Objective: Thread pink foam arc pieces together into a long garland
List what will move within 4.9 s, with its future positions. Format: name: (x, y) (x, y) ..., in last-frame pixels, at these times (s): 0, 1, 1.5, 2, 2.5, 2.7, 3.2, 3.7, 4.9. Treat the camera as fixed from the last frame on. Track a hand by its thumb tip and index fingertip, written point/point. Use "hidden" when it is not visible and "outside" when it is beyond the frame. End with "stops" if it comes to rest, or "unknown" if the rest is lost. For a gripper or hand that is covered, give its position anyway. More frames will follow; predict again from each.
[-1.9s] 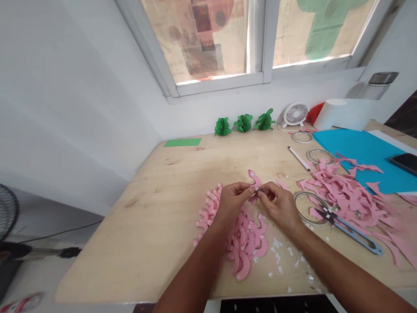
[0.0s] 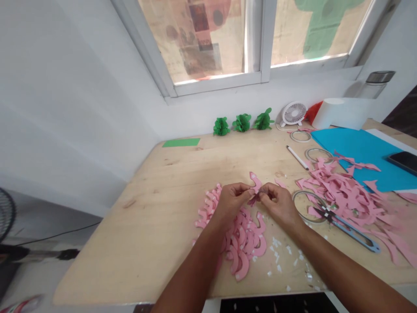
stack of joined pink foam arc pieces: (257, 188) (256, 187) (257, 188) (257, 188) (257, 188) (257, 189) (257, 187) (255, 189) (254, 203)
right hand: (261, 195)/(258, 200) (257, 194)/(257, 198) (258, 194)/(258, 199) (258, 194)/(258, 198) (258, 194)/(259, 199) (259, 194)/(260, 200) (259, 195)/(260, 200) (265, 187)/(265, 194) (255, 193)/(254, 198)

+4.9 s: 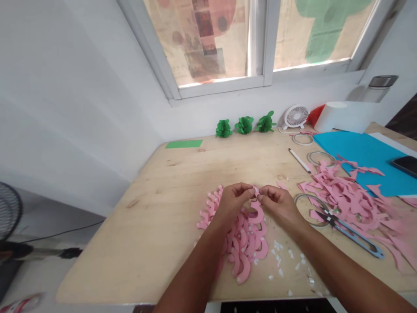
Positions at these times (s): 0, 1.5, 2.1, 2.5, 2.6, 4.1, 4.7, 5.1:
stack of joined pink foam arc pieces: (256, 205) (261, 203) (261, 202) (260, 204) (260, 204) (268, 196) (259, 205) (259, 207)
left hand: (257, 191)/(257, 191) (256, 192)/(259, 196) (255, 192)/(259, 193) (256, 192)/(258, 195) (255, 192)/(257, 196) (259, 203)/(267, 206) (259, 192)/(258, 188) (256, 193)/(254, 193)
right hand: (257, 195)/(256, 200) (262, 195)/(259, 196) (262, 194)/(259, 197) (261, 195)/(259, 199) (261, 195)/(258, 199) (268, 184)/(268, 187) (258, 192)/(257, 197) (258, 194)/(255, 197)

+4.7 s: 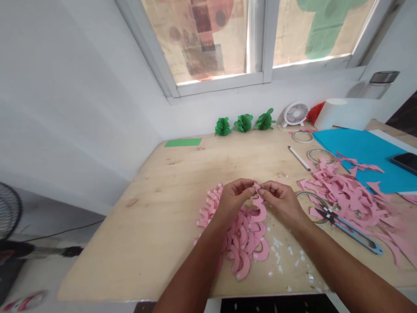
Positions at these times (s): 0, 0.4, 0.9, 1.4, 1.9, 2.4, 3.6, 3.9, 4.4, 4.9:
stack of joined pink foam arc pieces: (259, 203) (259, 205) (269, 194) (270, 192) (264, 206) (263, 205) (261, 205) stops
single pink foam arc piece: (263, 239) (263, 239) (263, 239) (264, 234) (257, 202) stops
left hand: (259, 190)/(258, 186) (256, 191)/(254, 191) (256, 210)/(260, 211) (252, 215)/(256, 218) (248, 187)/(247, 188) (249, 187)/(247, 185) (255, 188)/(250, 182) stops
right hand: (258, 190)/(256, 194) (257, 192)/(255, 194) (267, 181)/(267, 184) (269, 180)/(269, 182) (259, 191)/(258, 192) stops

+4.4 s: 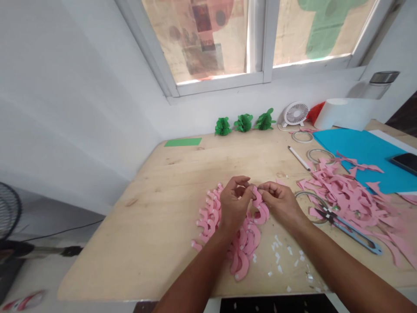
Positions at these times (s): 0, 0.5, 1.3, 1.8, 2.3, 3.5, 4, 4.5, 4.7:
stack of joined pink foam arc pieces: (261, 204) (260, 205) (260, 204) (260, 205) (259, 205) (265, 210) (270, 214) stops
left hand: (254, 187)/(250, 181) (253, 187)/(249, 182) (254, 188)/(250, 181) (253, 187)/(249, 183) (253, 188)/(249, 182) (255, 193)/(258, 184) (255, 196)/(257, 189) stops

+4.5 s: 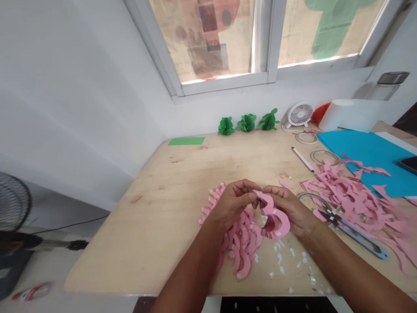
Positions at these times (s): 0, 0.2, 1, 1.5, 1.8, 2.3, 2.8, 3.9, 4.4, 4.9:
left hand: (258, 196)/(260, 192) (257, 195)/(259, 191) (256, 193)/(257, 189) (257, 197)/(258, 188) (260, 203)/(260, 192) (262, 205)/(261, 194) (263, 206)/(261, 195) (258, 192)/(260, 187) (254, 185)/(259, 182) (258, 190)/(258, 187)

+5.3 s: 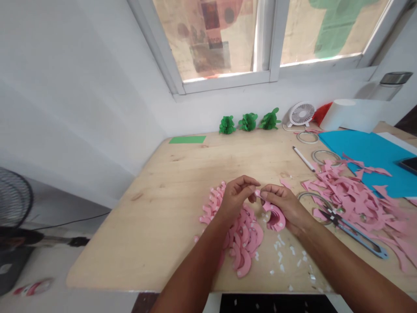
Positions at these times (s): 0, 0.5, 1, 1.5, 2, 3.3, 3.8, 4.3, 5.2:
stack of joined pink foam arc pieces: (272, 210) (270, 210) (270, 209) (269, 206) (274, 199) (263, 188) (261, 188) (258, 186) (263, 182)
left hand: (256, 188)/(259, 187) (258, 190)/(259, 187) (258, 189)/(259, 187) (255, 185)/(256, 182) (264, 196)/(265, 200) (260, 192)/(261, 197) (260, 190)/(260, 194) (259, 185)/(258, 191) (266, 196)/(261, 194)
right hand: (260, 193)/(261, 198) (262, 192)/(261, 197) (260, 194)/(260, 197) (262, 190)/(262, 194) (268, 184)/(268, 186) (264, 194)/(262, 197) (261, 195)/(258, 198) (260, 189)/(258, 196) (265, 186)/(264, 191)

